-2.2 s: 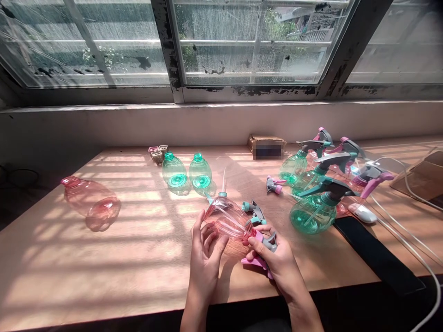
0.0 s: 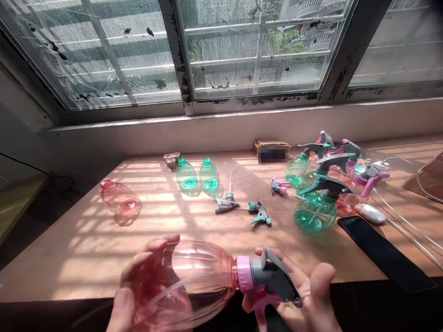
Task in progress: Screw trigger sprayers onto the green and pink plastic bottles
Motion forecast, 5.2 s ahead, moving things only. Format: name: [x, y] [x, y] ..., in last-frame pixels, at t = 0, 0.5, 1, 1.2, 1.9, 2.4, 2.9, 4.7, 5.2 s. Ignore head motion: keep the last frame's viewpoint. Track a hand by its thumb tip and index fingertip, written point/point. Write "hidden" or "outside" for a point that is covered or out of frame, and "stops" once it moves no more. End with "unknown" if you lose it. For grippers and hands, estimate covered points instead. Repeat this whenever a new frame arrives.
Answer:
pink plastic bottle: [183, 284] [269, 239] [286, 229] [289, 225] [279, 211] [276, 203] stops
pink and grey trigger sprayer: [269, 278] [314, 214] [320, 210] [314, 206] [296, 187] [290, 180] stops
green plastic bottle: [187, 176] [187, 176] [187, 176] [187, 176] [187, 176] [187, 176] [187, 176] [197, 224] [234, 246]
teal and grey trigger sprayer: [260, 212] [260, 212] [260, 212] [260, 212] [260, 212] [260, 212] [260, 212] [249, 210] [286, 215]
right hand: [309, 264]/[249, 260] [265, 236]/[277, 218] [283, 228]/[300, 214] [285, 226]/[303, 212] [280, 222]/[301, 211] [257, 235]/[269, 209] [252, 240]/[249, 222] [248, 223]/[243, 213] unknown

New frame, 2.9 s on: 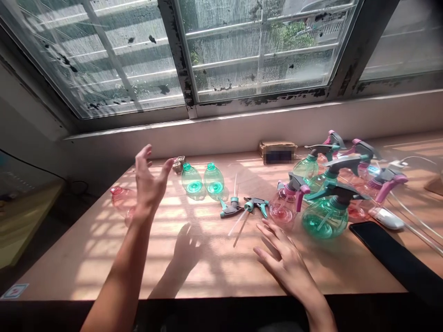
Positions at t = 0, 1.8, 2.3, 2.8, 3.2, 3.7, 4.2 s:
green plastic bottle: [192, 181] [204, 227] [240, 252] [248, 260] [228, 232] stops
teal and grey trigger sprayer: [257, 205] [252, 231] [291, 233] [366, 238] [275, 234] [266, 238] [263, 246]
left hand: [170, 159]/[155, 147] [223, 228]/[193, 224] [224, 248]/[229, 232] [231, 256]/[234, 235] [211, 227]/[213, 219] [211, 227]/[204, 222] [215, 226]/[206, 221]
right hand: [260, 245]/[256, 226] [255, 228]/[249, 218] unknown

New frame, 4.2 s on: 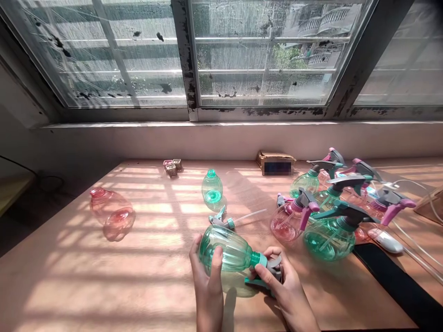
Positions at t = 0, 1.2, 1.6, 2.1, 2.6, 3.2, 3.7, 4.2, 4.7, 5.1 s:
green plastic bottle: [226, 251] [229, 249] [237, 242] [233, 247] [233, 244] [238, 241] [236, 245] [238, 242] [235, 245] [237, 242]
teal and grey trigger sprayer: [269, 270] [267, 283] [273, 279] [272, 280] [272, 279] [275, 275] stops
left hand: [214, 242]/[202, 235] [236, 252]/[205, 235] [233, 253]/[213, 229] [233, 251]/[213, 232] [230, 250]/[213, 231] [240, 255]/[215, 230] [232, 250]/[214, 234] [235, 251]/[218, 231] [238, 252]/[213, 236] [237, 252]/[215, 229]
right hand: [257, 261]/[264, 259] [253, 269]/[253, 268] [260, 262]/[260, 261] [259, 262]/[260, 262] [258, 262]/[260, 261] [264, 257]/[264, 257] [260, 260]/[262, 260] [264, 258]/[266, 258] stops

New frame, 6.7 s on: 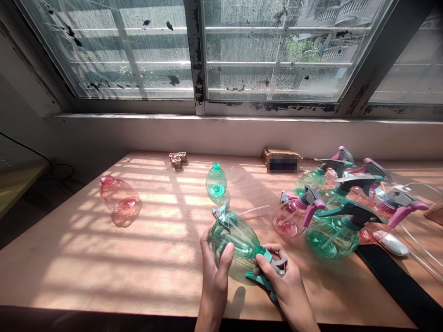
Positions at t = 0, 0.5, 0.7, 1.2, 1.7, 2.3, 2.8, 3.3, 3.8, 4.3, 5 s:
left hand: [230, 242]/[217, 225] [236, 241]/[218, 221] [230, 240]/[213, 221] [236, 242]/[215, 219] [233, 241]/[212, 222] [242, 247]/[216, 219] [234, 241]/[215, 226] stops

